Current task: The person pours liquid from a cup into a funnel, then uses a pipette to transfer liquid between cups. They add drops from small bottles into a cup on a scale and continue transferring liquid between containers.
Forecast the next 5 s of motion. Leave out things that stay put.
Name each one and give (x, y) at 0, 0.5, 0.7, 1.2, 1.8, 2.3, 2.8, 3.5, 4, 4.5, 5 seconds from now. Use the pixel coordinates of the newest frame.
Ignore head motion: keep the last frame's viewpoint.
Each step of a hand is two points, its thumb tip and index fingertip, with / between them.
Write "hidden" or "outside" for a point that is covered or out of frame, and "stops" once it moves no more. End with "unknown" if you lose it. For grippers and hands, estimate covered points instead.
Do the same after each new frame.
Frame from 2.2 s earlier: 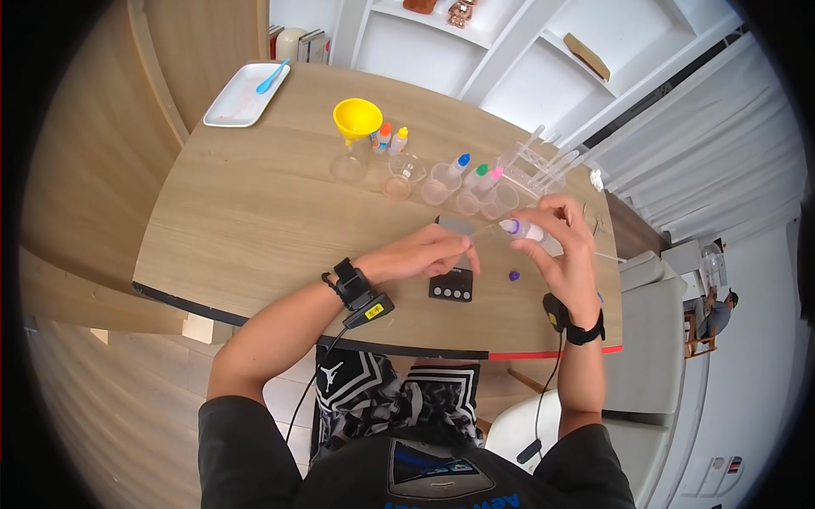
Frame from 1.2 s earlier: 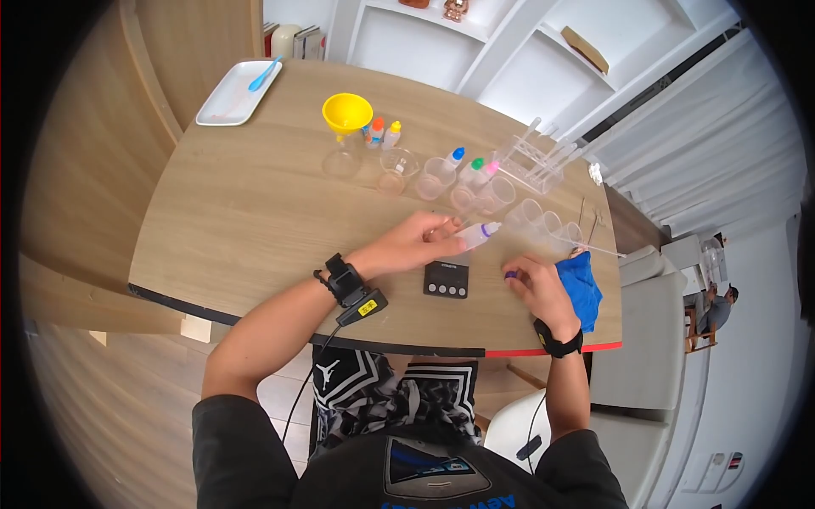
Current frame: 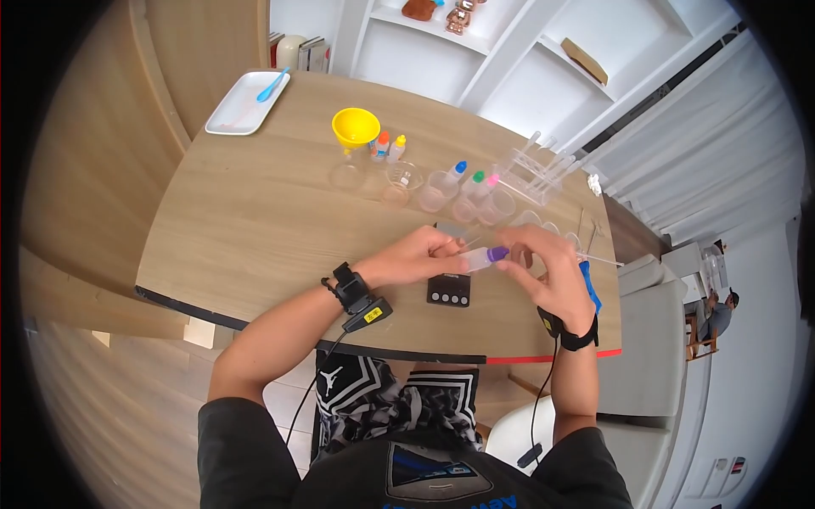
dropper bottle with purple collar: (478, 260) (476, 262) (478, 264) (490, 234) (443, 169) stops
purple bottle cap: (498, 253) (498, 256) (495, 260) (516, 225) (450, 156) (446, 163) stops
clear test tube: (466, 242) (462, 243) (464, 246) (458, 239) (451, 231) (451, 228) (448, 227) (445, 233) (437, 233) (440, 227) (449, 227)
clear stirring rod: (599, 260) (599, 260) (599, 260) (599, 260) (599, 260) (599, 260) (599, 260) (599, 260) (602, 260) (638, 251) (544, 205)
left hand: (467, 266)/(444, 273) (468, 267)/(446, 274) (469, 267)/(444, 274) (468, 245)/(466, 261) (458, 234)/(454, 270) (458, 233)/(453, 269) (452, 223)/(449, 263) (450, 220)/(445, 260) (440, 218)/(438, 256) (441, 222)/(441, 255) (447, 228)/(444, 257)
right hand: (500, 254)/(508, 252) (492, 260)/(498, 254) (495, 262)/(501, 248) (512, 223)/(515, 212) (454, 161)/(449, 152) (458, 162)/(450, 150) (544, 241)/(545, 266) (532, 248)/(531, 270) (630, 269)/(625, 273) (659, 257)/(649, 254) (621, 187)/(598, 195)

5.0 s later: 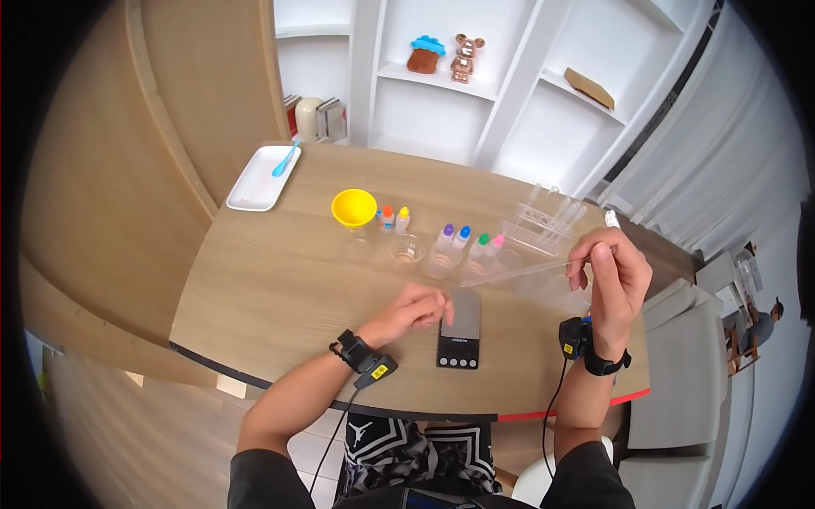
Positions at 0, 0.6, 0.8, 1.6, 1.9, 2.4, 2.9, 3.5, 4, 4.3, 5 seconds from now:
clear stirring rod: (525, 271) (469, 284) hidden hidden hidden hidden (466, 280) (653, 287) (606, 299) stops
translucent plastic cup: (536, 280) (536, 280) (536, 280) (536, 280) (536, 280) (536, 280) (536, 280) (536, 280) (536, 280) (536, 280) (498, 310)
left hand: (443, 297)/(444, 323) (449, 300)/(449, 325) (452, 304)/(453, 327) (450, 308)/(450, 329) (446, 303)/(446, 327) (447, 299)/(449, 326) (447, 295)/(444, 325) (443, 296)/(440, 326) (441, 293)/(427, 323) (445, 293)/(442, 324) (437, 288)/(442, 316)
right hand: (597, 244)/(575, 256) (475, 284)/(485, 288) (475, 292)/(489, 297) (481, 300)/(490, 310) (483, 296)/(492, 308) (485, 297)/(493, 309) (495, 269)/(499, 276) (684, 275)/(669, 285) (636, 291)/(632, 298) (617, 292)/(628, 279) (498, 321)/(507, 290)

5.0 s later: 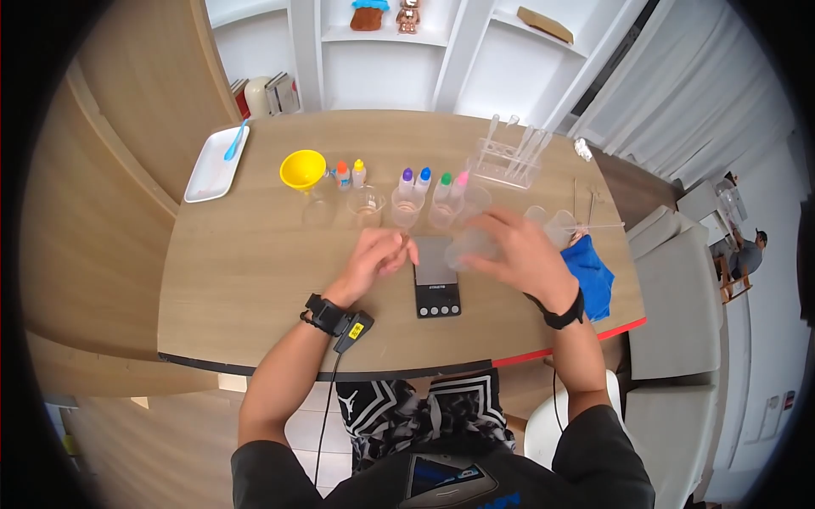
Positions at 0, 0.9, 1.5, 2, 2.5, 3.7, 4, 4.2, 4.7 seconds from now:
clear test tube: (402, 238) (399, 235) (401, 233) (402, 230) (410, 236) (416, 244) (417, 243) (416, 242) (424, 239)
translucent plastic cup: (471, 248) (441, 255) (442, 255) (440, 257) (440, 254) stops
left hand: (398, 233)/(411, 263) (397, 230)/(407, 259) (396, 229)/(407, 259) (397, 229)/(407, 258) (406, 239)/(401, 259) (409, 247)/(397, 236) (412, 247)/(400, 235) (411, 247)/(400, 231) (419, 245)/(402, 229)
right hand: (470, 259)/(475, 225) (451, 278)/(440, 228) (448, 277)/(438, 229) (450, 276)/(438, 233) (453, 273)/(439, 235) (454, 274)/(449, 231) stops

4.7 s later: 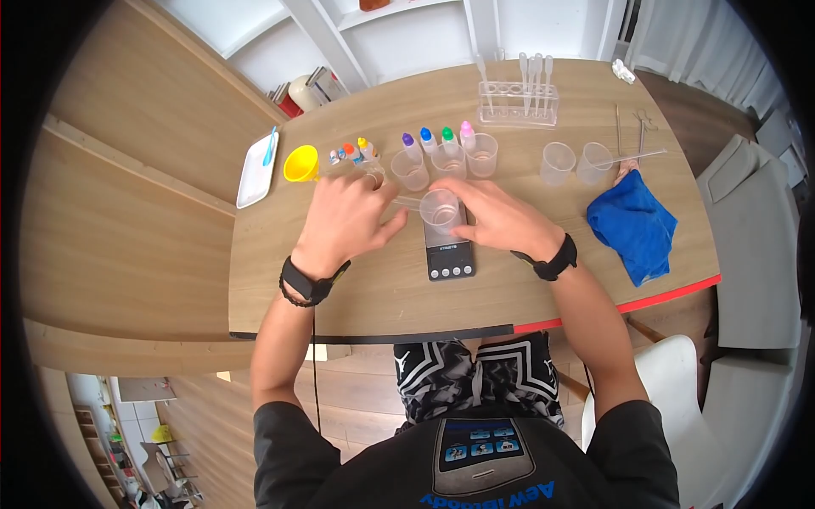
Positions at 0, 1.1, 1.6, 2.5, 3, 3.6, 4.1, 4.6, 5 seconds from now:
clear test tube: (406, 202) (371, 197) (371, 195) (373, 195) stops
left hand: (400, 210)/(382, 197) (360, 204)/(363, 225) (364, 204)/(370, 226) (365, 204)/(378, 223) (365, 205)/(365, 225) (365, 205)/(383, 223) (367, 206)/(366, 225) (366, 207)/(373, 225) (367, 207)/(375, 225)
right hand: (459, 233)/(438, 190) (446, 254)/(454, 249) (429, 275)/(433, 273) (444, 271)/(472, 262) (447, 260)/(474, 254) (455, 256)/(482, 247) (454, 265)/(478, 254) (467, 262)/(488, 248) (464, 265)/(485, 250)

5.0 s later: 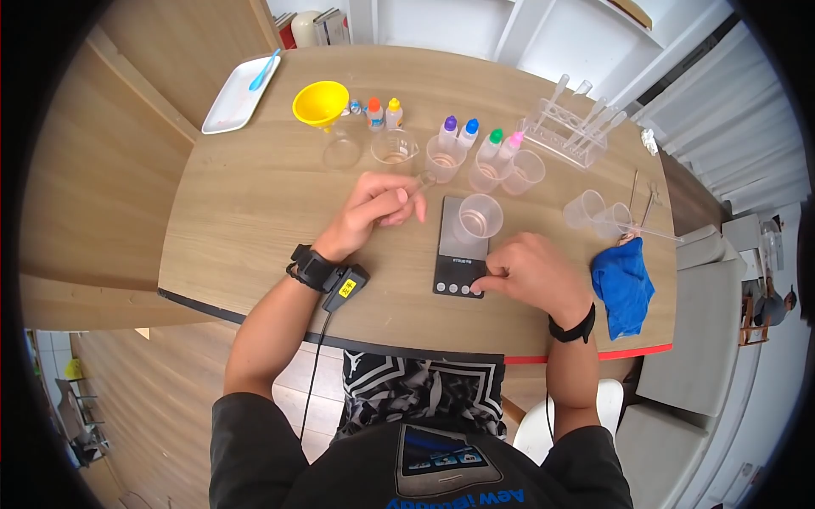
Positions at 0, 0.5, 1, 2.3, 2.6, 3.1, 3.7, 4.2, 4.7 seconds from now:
clear test tube: (419, 183) (418, 188) (418, 190) (425, 195) (427, 194) (427, 194) (425, 196) (428, 198) (452, 222)
translucent plastic cup: (479, 219) (479, 219) (477, 220) (541, 223) (542, 219) (558, 199) (550, 193) (546, 186) (546, 186)
left hand: (404, 194)/(398, 215) (406, 196)/(406, 217) (409, 198)/(412, 220) (415, 202)/(410, 222) (417, 201)/(393, 217) (417, 202)/(420, 223) (417, 204)/(422, 224) (420, 209)/(423, 230) (437, 229)/(438, 246)
right hand: (481, 288)/(507, 278) (487, 262)/(524, 267) (478, 257)/(468, 211) (545, 235)/(546, 195) (548, 232)/(551, 189) (565, 214)/(577, 173) (558, 209)/(563, 170) (534, 213)/(538, 197) (485, 247)/(488, 220)

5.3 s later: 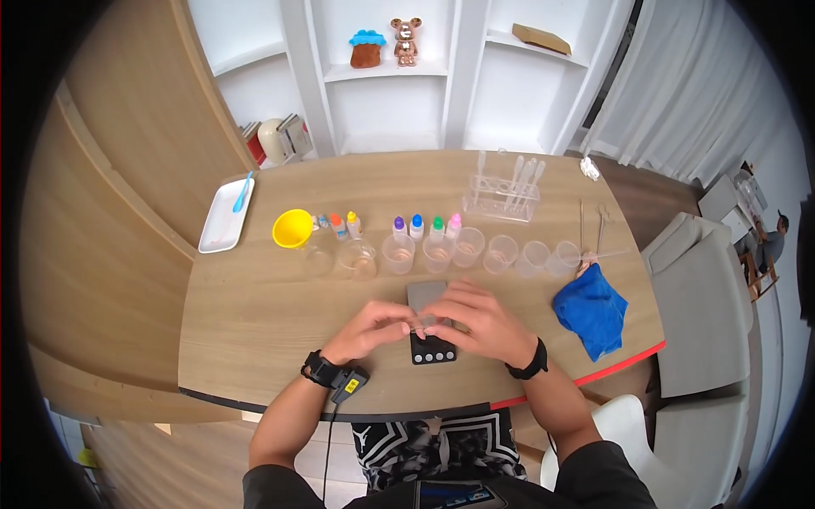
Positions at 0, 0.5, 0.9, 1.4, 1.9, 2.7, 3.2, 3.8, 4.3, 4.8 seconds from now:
clear test tube: (422, 321) (419, 316) (407, 309) (403, 306) (408, 305) (406, 301) hidden hidden hidden hidden
dropper bottle with pink cap: (453, 227) (453, 227) (453, 227) (453, 230) (455, 230) (462, 230) (413, 303) (414, 310) (418, 310) (422, 310)
left hand: (408, 329)/(418, 337) (405, 327)/(415, 332) (397, 327)/(408, 334) (397, 325)/(405, 334) (402, 326)/(406, 333) (402, 317)/(407, 318) (412, 320)/(414, 305) (411, 317)/(419, 308) stops
right hand: (431, 332)/(430, 316) (443, 313)/(446, 309) (466, 223)/(467, 219) (451, 221)/(452, 215) (454, 220)/(456, 215) (466, 216)/(479, 214) (410, 294)/(434, 298) (422, 316)/(414, 302) (417, 317)/(415, 302) (430, 305)/(423, 299)

